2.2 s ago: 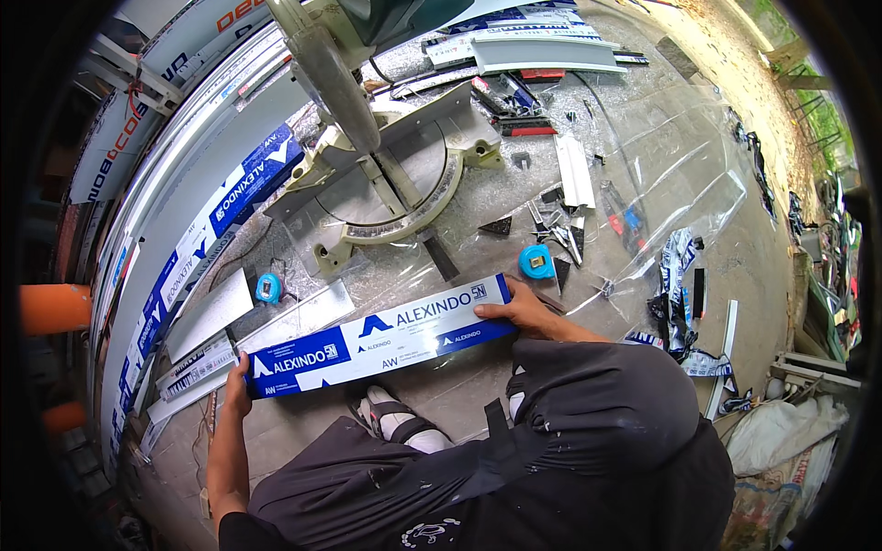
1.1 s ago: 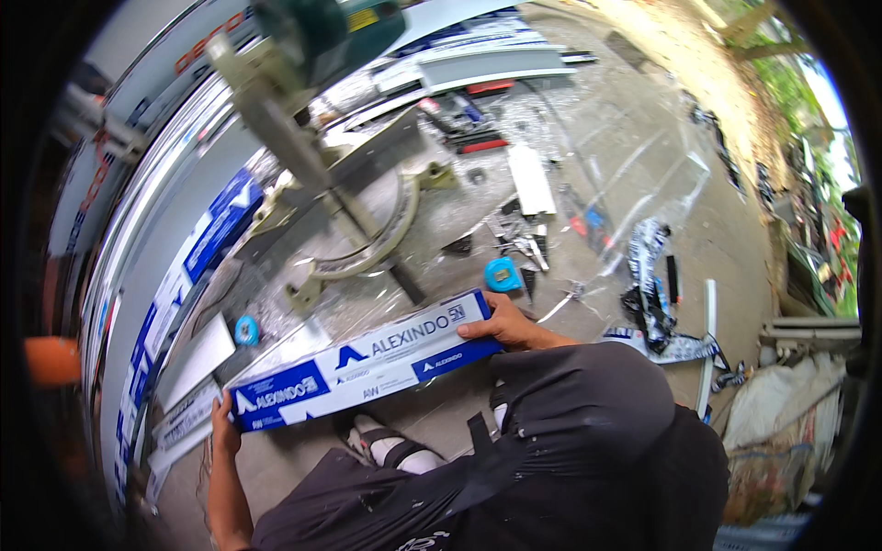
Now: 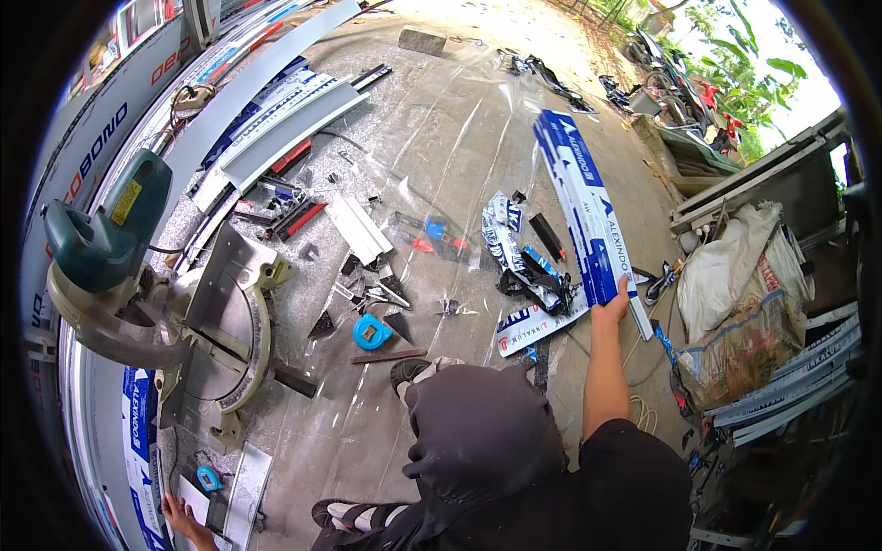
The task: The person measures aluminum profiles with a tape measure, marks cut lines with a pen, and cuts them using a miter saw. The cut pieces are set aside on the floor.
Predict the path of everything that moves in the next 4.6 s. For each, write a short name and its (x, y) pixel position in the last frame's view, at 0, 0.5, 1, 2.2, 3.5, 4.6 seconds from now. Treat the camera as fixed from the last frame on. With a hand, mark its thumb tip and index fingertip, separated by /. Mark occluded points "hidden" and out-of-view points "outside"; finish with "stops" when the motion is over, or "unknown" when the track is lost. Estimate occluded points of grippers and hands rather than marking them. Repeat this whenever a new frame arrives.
short blue-and-white aluminum profile: (588, 204) (593, 212) (589, 210) (592, 203) (515, 301) (515, 301)
second short blue-and-white aluminum profile: (568, 214) (574, 221) (572, 218) (617, 238) (581, 266) (581, 266)
long blue-and-white aluminum profile: (139, 448) (139, 448) (139, 448) (139, 448) (140, 520) (182, 504)
left hand: (162, 494)/(162, 492) (152, 486)/(153, 489) (163, 490)/(160, 492) (174, 501)/(172, 504) (166, 446)/(124, 412) (230, 447)/(180, 411)
right hand: (625, 274)/(616, 269) (616, 267)/(605, 273) (589, 276)/(620, 271) (585, 265)/(614, 262) (407, 327)/(377, 312) (382, 388)/(367, 377)

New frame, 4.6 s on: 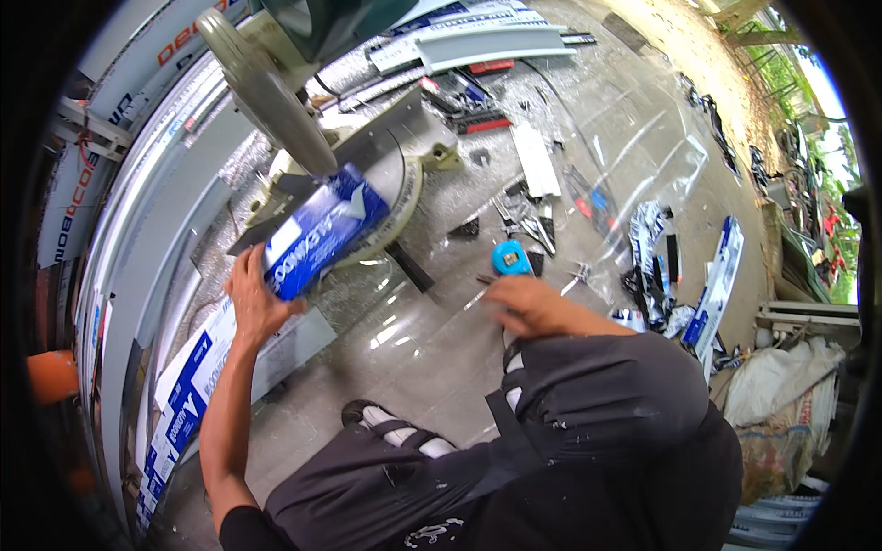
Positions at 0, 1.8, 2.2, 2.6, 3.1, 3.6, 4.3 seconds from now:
long blue-and-white aluminum profile: (214, 344) (240, 322) (240, 322) (240, 322) (247, 317) (238, 324) (267, 321)
blue and pink tape measure: (511, 259) (401, 295) (381, 344) (234, 331) (212, 349) (214, 346) (214, 386)
brown marking pen: (485, 280) hidden (425, 319) (466, 219) (499, 140) (491, 143) (540, 77)
left hand: (295, 305)/(259, 246) (361, 268)/(371, 260) (376, 314)/(377, 300) (248, 324)/(237, 330) (218, 340)/(211, 343) (219, 336)/(210, 341) (219, 376)/(213, 381)
right hand: (496, 316)/(489, 298) (376, 285)/(388, 287) (372, 326)/(380, 320) (436, 125)/(442, 133) (443, 115)/(452, 120) (437, 114)/(449, 125) (531, 89)/(533, 97)

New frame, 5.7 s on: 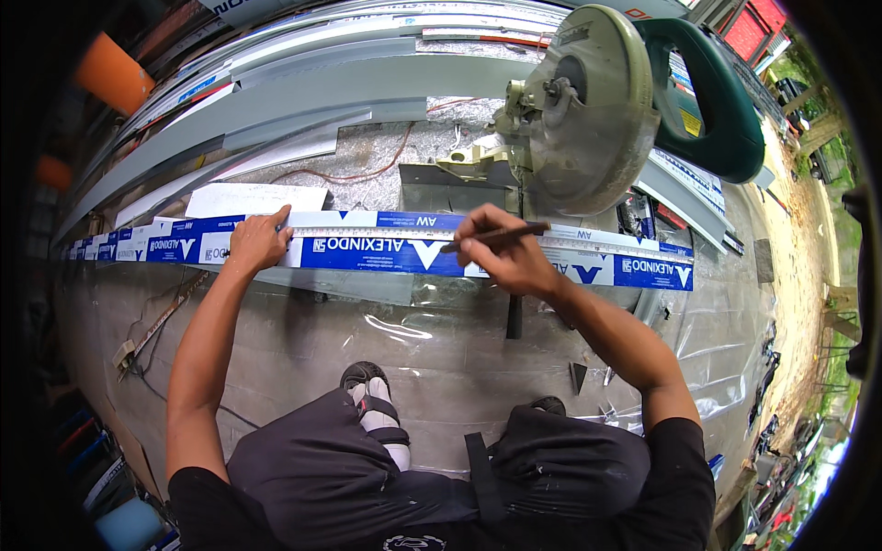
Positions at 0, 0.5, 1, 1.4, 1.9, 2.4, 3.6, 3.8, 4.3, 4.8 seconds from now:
long blue-and-white aluminum profile: (361, 242) (345, 245) (351, 246) (351, 246) (353, 247) (352, 245) (448, 227) (388, 233) (345, 316) outside
blue and pink tape measure: (280, 229) hidden hidden hidden hidden hidden (327, 325) (334, 326) (350, 328) (367, 330)
brown marking pen: (499, 237) (491, 202) (488, 205) (488, 207) (487, 208) (486, 209) (698, 301) (705, 317) (722, 360) (806, 328)
left hand: (288, 232)/(286, 204) (291, 231)/(288, 208) (289, 231)/(287, 209) (289, 232)/(287, 210) (290, 232)/(286, 210) (290, 231)/(287, 209) (336, 353)/(343, 303) (366, 403)/(374, 363) (341, 372)/(365, 276) unknown
right hand: (467, 244)/(463, 236) (453, 223)/(451, 215) (447, 229)/(451, 219) (447, 229)/(449, 220) (447, 229)/(448, 221) (447, 226)/(448, 219) (687, 293)/(684, 295) (685, 268)/(679, 270) (692, 366)/(701, 346) (796, 339)/(809, 304)

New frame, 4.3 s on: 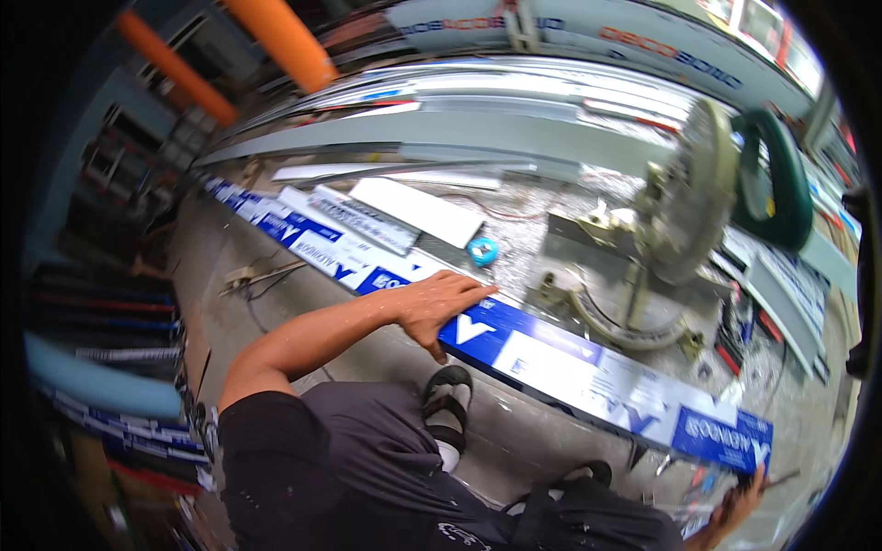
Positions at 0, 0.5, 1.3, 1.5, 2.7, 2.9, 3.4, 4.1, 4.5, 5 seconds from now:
short blue-and-white aluminum profile: hidden hidden outside outside hidden outside (608, 404) (538, 336) (534, 335) (543, 324)
long blue-and-white aluminum profile: (462, 324) (432, 14) (556, 114) (534, 113) (521, 118) stops
blue and pink tape measure: (463, 335) (475, 342) (475, 342) (475, 342) (475, 342) (475, 342) hidden hidden (475, 341) (466, 353)
brown marking pen: (772, 484) hidden outside hidden hidden hidden (653, 506) (598, 389) (606, 398) (616, 373)
left hand: (441, 361)/(494, 291) (420, 70)/outside (522, 127)/(545, 86) (523, 126)/(545, 88) (506, 236)/(537, 231) (565, 308)/(592, 313) (576, 436)/(650, 447) (475, 375)/(501, 367) (465, 366)/(476, 351) (467, 369)/(472, 336)

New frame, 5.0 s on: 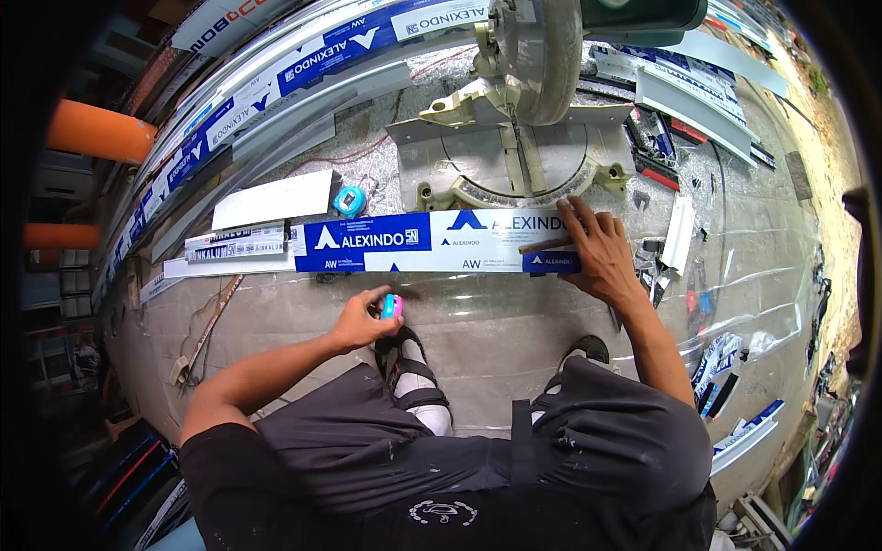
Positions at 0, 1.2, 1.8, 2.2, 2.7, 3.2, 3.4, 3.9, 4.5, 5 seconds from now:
short blue-and-white aluminum profile: (434, 242) (441, 249) (441, 249) (441, 249) (440, 249) (446, 250) (448, 248) (478, 242) (411, 200) (384, 178)
blue and pink tape measure: (390, 307) (636, 236) (628, 233) (626, 237) (626, 240) (628, 240) (624, 240) (616, 285) (574, 321) (576, 317)
brown marking pen: (546, 247) (643, 243) (636, 240) (633, 248) (631, 256) (630, 259) (628, 261) (614, 314) (553, 307) (561, 290)
left hand: (400, 322)/(388, 286) (297, 226)/(296, 234) (296, 224)/(298, 232) (296, 225)/(295, 231) (294, 226)/(292, 232) (293, 228)/(296, 235) (295, 227)/(298, 233) (393, 223)/(379, 181) (431, 243)/(461, 180) (413, 211)/(436, 152)
right hand: (565, 273)/(567, 205) (652, 261)/(648, 225) (642, 255)/(642, 221) (640, 258)/(641, 225) (642, 259)/(643, 226) (640, 262)/(642, 230) (635, 262)/(639, 230) (613, 301)/(621, 274) (560, 335)/(578, 295) (733, 46)/(742, 17)

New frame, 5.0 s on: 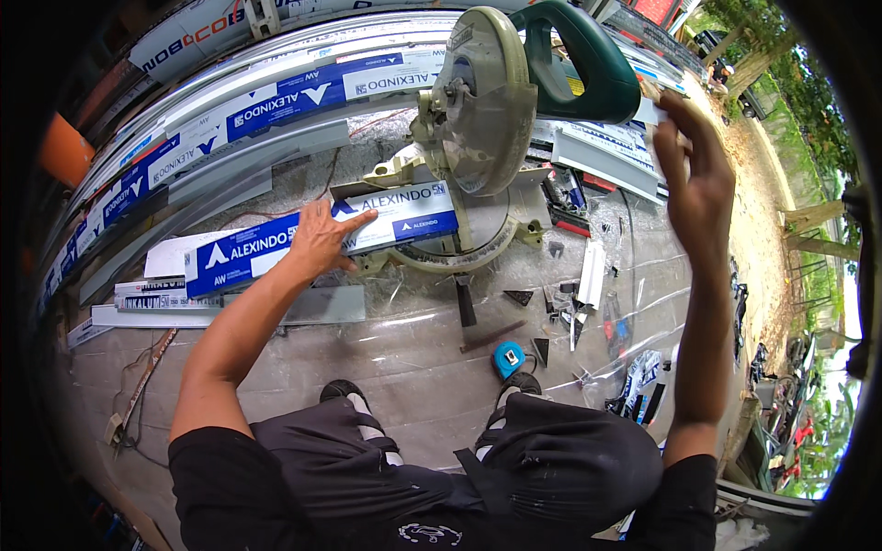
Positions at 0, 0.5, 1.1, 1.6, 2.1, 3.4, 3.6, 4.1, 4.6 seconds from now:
miter saw with green handle: (489, 103) (493, 111) (483, 158) (485, 164) (485, 164) (486, 164) (484, 167) (482, 183) (475, 189)
left hand: (348, 269)/(371, 212) (356, 257)/(374, 207) (365, 259)/(380, 205) (364, 258)/(379, 205) (363, 260)/(380, 205) (361, 261)/(377, 204) (361, 261)/(376, 204) (359, 260)/(376, 203) (352, 260)/(369, 205)
right hand: (653, 131)/(665, 101) (574, 1)/(556, 35) (595, 110)/(569, 147) (594, 128)/(565, 165) (592, 125)/(566, 162) (587, 139)/(559, 171) (582, 149)/(552, 178) (571, 189)/(544, 211) (551, 205)/(531, 221)

